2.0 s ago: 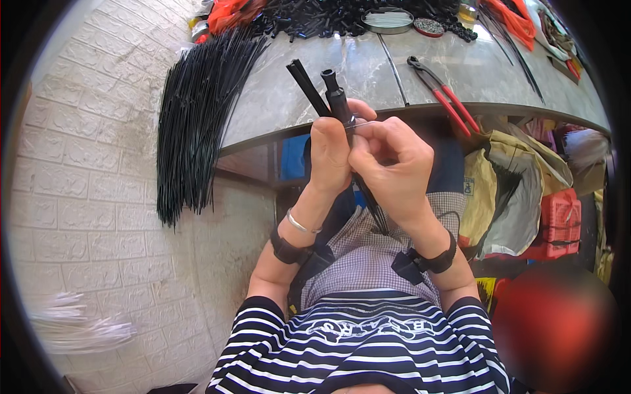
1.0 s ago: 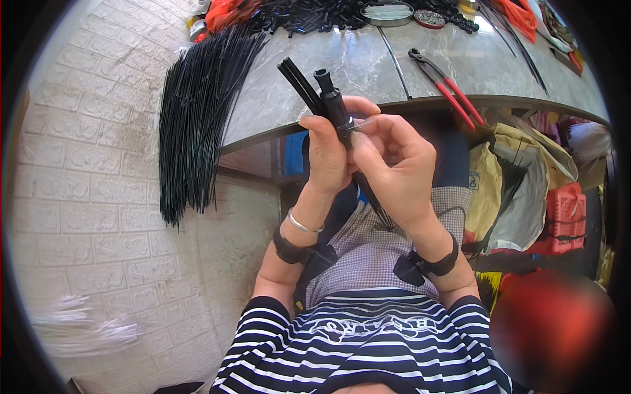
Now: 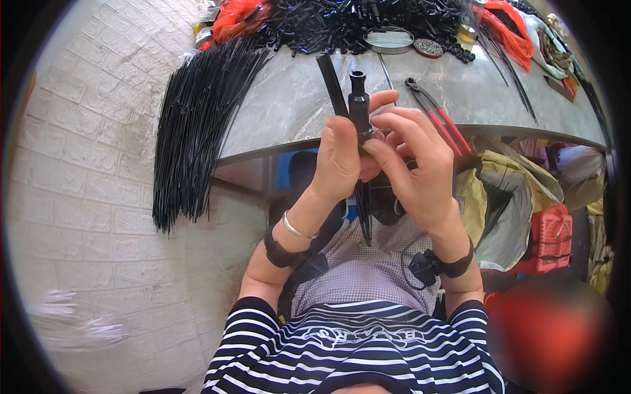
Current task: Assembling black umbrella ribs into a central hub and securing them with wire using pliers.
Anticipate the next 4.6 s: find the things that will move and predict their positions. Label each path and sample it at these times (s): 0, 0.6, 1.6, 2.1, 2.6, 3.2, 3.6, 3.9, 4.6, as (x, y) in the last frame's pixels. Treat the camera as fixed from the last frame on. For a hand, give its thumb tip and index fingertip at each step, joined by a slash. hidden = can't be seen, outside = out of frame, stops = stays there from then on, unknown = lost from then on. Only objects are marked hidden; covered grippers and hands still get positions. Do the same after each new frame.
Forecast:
black umbrella rib bundle with hub: (361, 133) (358, 179) (326, 124) (317, 123) (321, 124) (327, 135) (335, 137) (337, 145) (341, 156)
red-handled pliers: (433, 110) (433, 110) (439, 111) (383, 138) (386, 139) (395, 154) (400, 176) (398, 186) (387, 187)
left hand: (332, 117)/(389, 98) (355, 213)/(387, 133) (320, 121)/(342, 140) (295, 110)/(342, 113) (303, 107)/(344, 112) (303, 130)/(350, 122) (306, 139)/(364, 126) (315, 144)/(366, 131) (314, 150)/(357, 141)
right hand: (370, 148)/(382, 118) (384, 188)/(388, 175) (440, 129)/(438, 123) (399, 154)/(385, 123) (417, 154)/(389, 120) (411, 161)/(402, 134) (412, 208)/(409, 187) (407, 217)/(408, 206) (405, 208)/(399, 207)

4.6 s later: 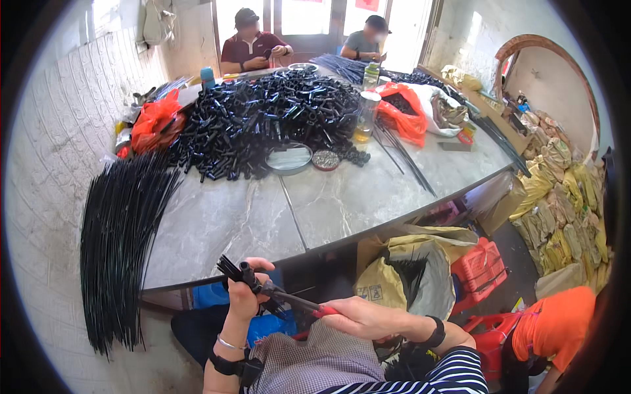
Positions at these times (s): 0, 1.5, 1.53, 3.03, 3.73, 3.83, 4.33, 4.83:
black umbrella rib bundle with hub: (256, 287) (253, 280) (253, 280) (246, 282) (223, 265) (226, 265) (241, 262) (246, 268)
red-handled pliers: (304, 305) (303, 320) (303, 320) (297, 315) (325, 212) (330, 213) stops
left hand: (233, 288)/(268, 267) (220, 294)/(281, 277) (220, 294)/(282, 277) (216, 293)/(274, 272) (199, 265)/(233, 263) (199, 264)/(237, 261) (214, 260)/(255, 261) (221, 266)/(259, 266)
right hand: (325, 320)/(319, 318) (336, 360)/(326, 348) (336, 358)/(326, 348) (318, 330)/(317, 339) (343, 217)/(343, 200) (342, 192)/(342, 180) (338, 156)/(338, 154) (346, 146)/(338, 145)

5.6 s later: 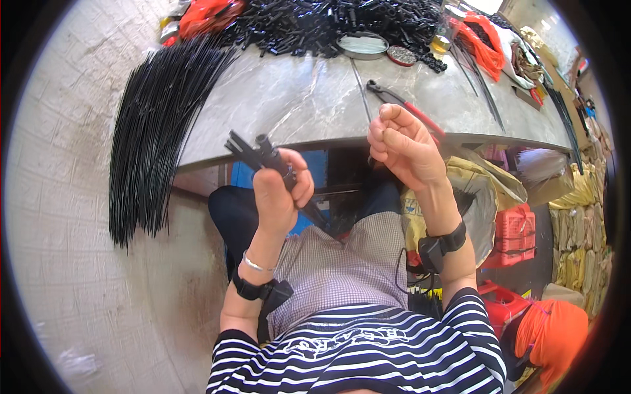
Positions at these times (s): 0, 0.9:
black umbrella rib bundle with hub: (284, 174) (303, 173)
left hand: (256, 175)/(304, 166) (283, 177)/(322, 141)
right hand: (392, 133)/(381, 113) (324, 172)/(325, 153)

